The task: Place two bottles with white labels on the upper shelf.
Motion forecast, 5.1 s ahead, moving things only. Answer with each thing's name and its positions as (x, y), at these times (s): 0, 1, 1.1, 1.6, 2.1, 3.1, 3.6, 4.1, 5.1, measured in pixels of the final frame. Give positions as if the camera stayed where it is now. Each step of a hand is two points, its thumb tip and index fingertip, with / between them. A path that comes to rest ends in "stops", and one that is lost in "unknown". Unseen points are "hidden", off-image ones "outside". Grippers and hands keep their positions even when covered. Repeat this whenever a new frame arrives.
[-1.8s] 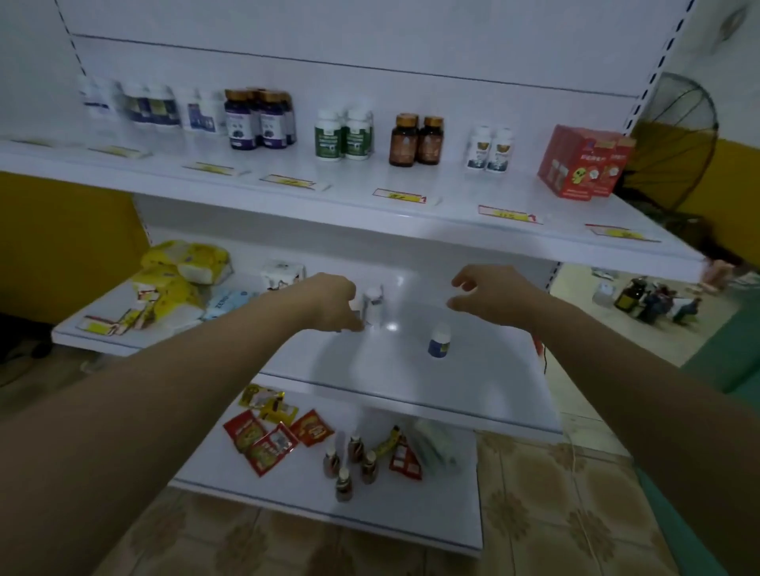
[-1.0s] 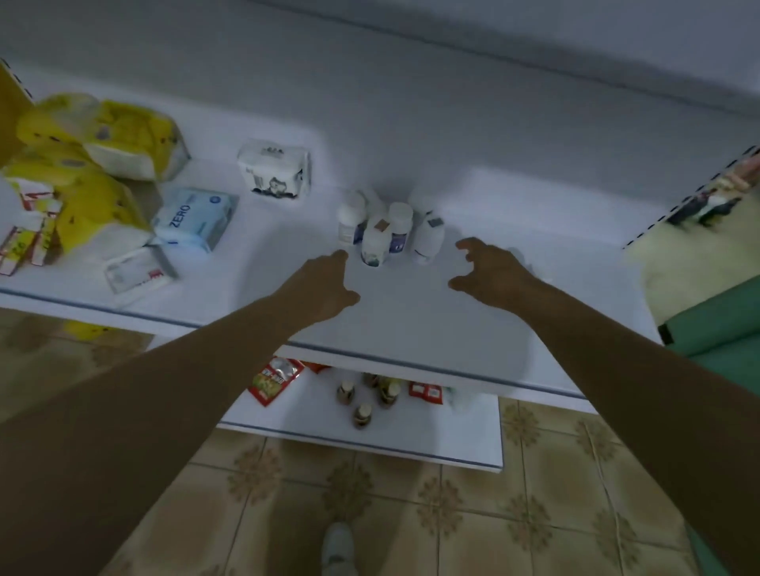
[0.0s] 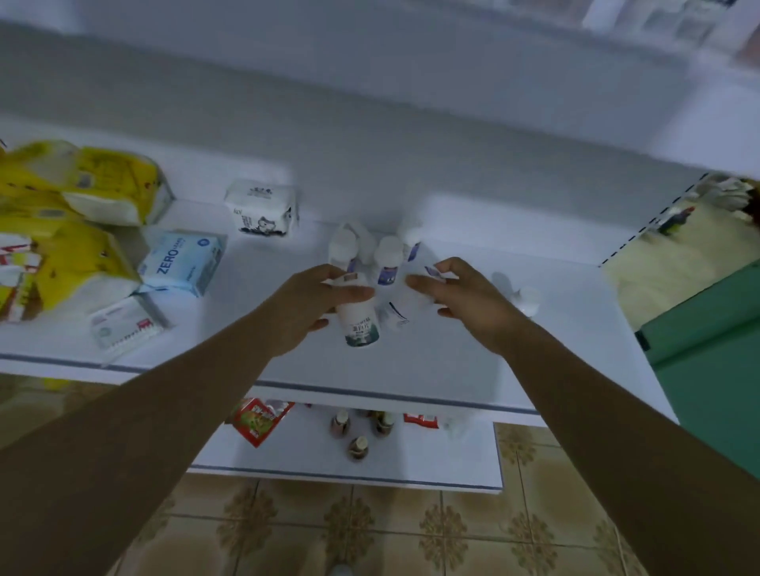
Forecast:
white bottle with white and green label: (357, 316) hidden hidden hidden hidden outside outside outside outside
white bottle with white label and blue stripe: (406, 303) hidden hidden hidden hidden outside outside outside outside

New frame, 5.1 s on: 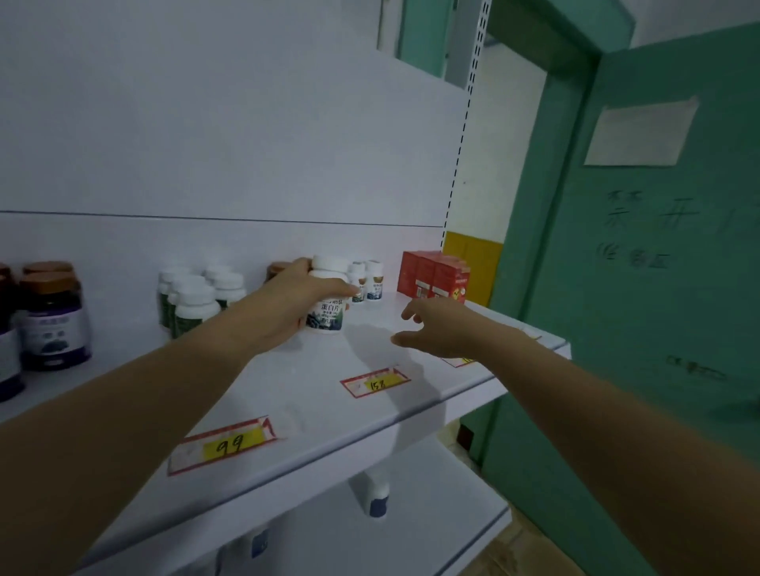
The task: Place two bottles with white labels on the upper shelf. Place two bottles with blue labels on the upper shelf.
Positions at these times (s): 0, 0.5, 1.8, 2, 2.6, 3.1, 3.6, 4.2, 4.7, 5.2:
white bottle with white and green label: (328, 295) (367, 297) (364, 288) stops
white bottle with blue and red label: (206, 553) (206, 553) (206, 553) (206, 553) (206, 553) (206, 553) (206, 553) (219, 575) outside outside
white bottle with blue and red label: (256, 542) (256, 542) (256, 542) (256, 542) (256, 542) (256, 542) (256, 542) (256, 542) outside outside
left hand: (359, 292)/(343, 275) (398, 296)/(385, 279) (386, 304)/(357, 297) (397, 317)/(362, 303) (549, 393)/(511, 393) outside outside (219, 544)/(189, 508) outside/(232, 564) outside
right hand: (390, 336)/(403, 315) (408, 309)/(403, 293) (410, 307)/(403, 294) (430, 311)/(419, 295) (560, 396)/(529, 373) (479, 522)/(444, 486) outside/(302, 550) (242, 532)/(246, 487) outside/(259, 554) (302, 568)/(286, 571)

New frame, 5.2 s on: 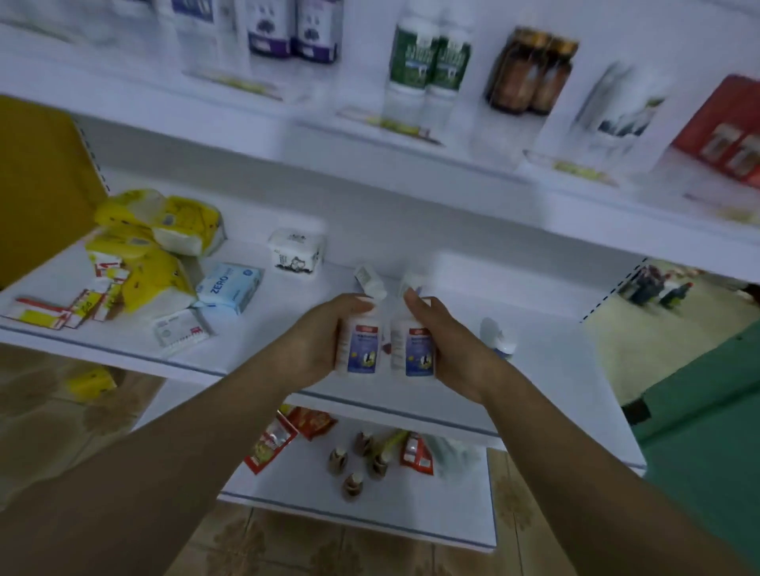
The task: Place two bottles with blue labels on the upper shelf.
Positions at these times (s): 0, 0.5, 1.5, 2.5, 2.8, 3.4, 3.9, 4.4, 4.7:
white bottle with blue and red label: (360, 342) (436, 313) hidden outside outside outside outside stops
white bottle with blue and red label: (413, 343) (613, 310) hidden outside outside outside outside stops
left hand: (374, 306)/(387, 307) (480, 204)/(532, 227) unknown
right hand: (403, 293)/(393, 300) (730, 134)/(536, 207) unknown

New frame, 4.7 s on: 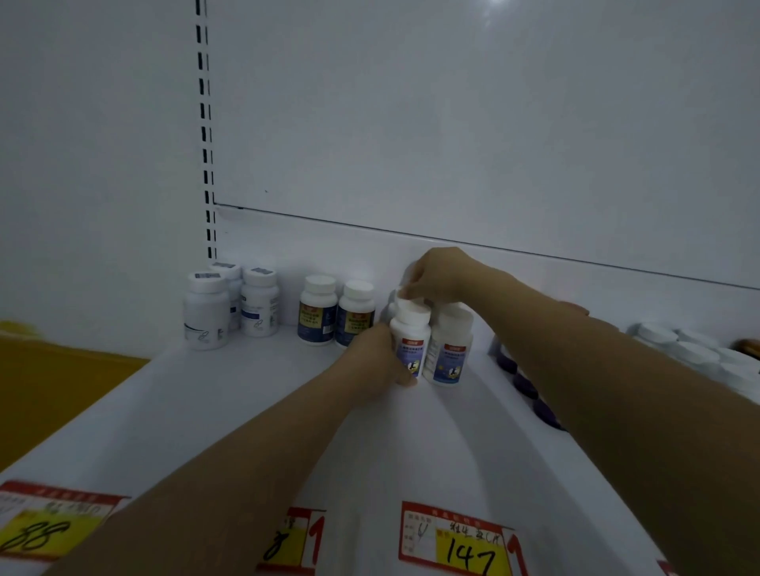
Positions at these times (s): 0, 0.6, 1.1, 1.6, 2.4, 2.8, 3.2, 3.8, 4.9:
white bottle with blue and red label: (554, 567) (554, 567) (554, 567) (554, 567) (554, 567) (554, 567) (554, 567) (554, 567) outside
white bottle with blue and red label: (607, 566) (607, 566) (607, 566) (607, 566) (607, 566) (607, 566) (607, 566) (607, 566) outside
left hand: (415, 381)/(403, 344) (418, 383)/(406, 346) (420, 375)/(414, 343) (420, 393)/(413, 351) outside unknown
right hand: (393, 292)/(416, 291) (398, 274)/(430, 292) (446, 371)/(462, 362) (446, 373)/(455, 361) outside unknown

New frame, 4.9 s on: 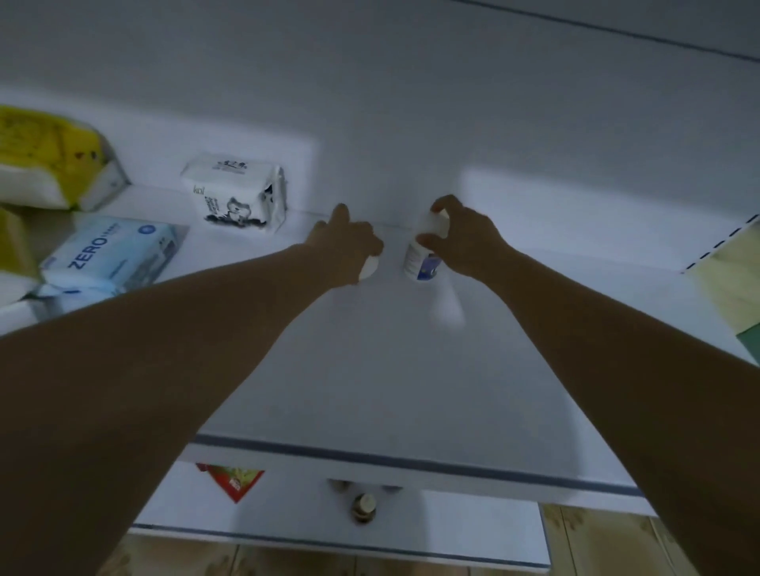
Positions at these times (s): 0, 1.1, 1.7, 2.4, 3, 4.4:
white bottle with blue and red label: (425, 249) hidden hidden hidden hidden outside

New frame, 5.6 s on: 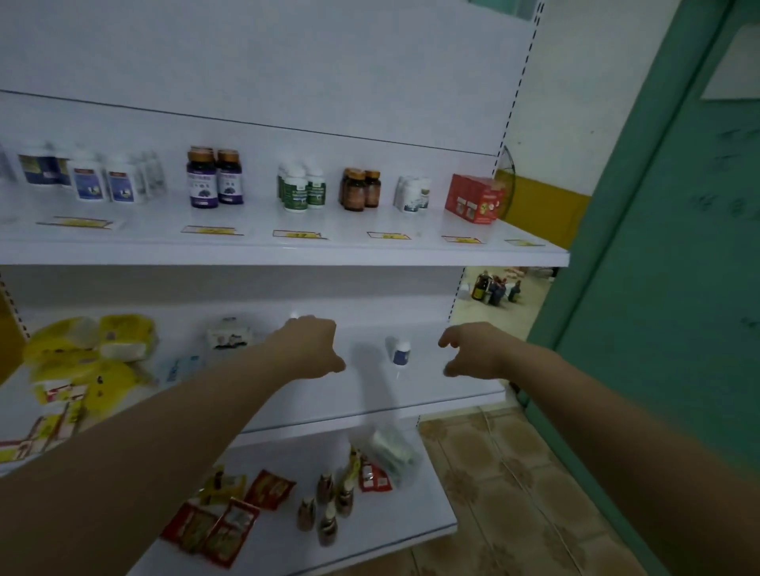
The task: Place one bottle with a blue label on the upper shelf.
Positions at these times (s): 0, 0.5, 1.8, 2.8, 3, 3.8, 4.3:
white bottle with navy and gold label: (401, 353) (401, 353) (403, 349) (425, 294) (435, 250) (319, 187) (96, 172)
left hand: (347, 359)/(329, 335) (404, 339)/(385, 321) (375, 369)/(363, 358) (411, 338)/(397, 309) (394, 317)/(380, 286) (268, 272)/(242, 243) (8, 258)/outside
right hand: (443, 369)/(439, 338) (462, 330)/(456, 308) (406, 344)/(397, 337) (416, 277)/(409, 273) (421, 232)/(412, 227) (301, 159)/(289, 149) (63, 134)/(59, 121)

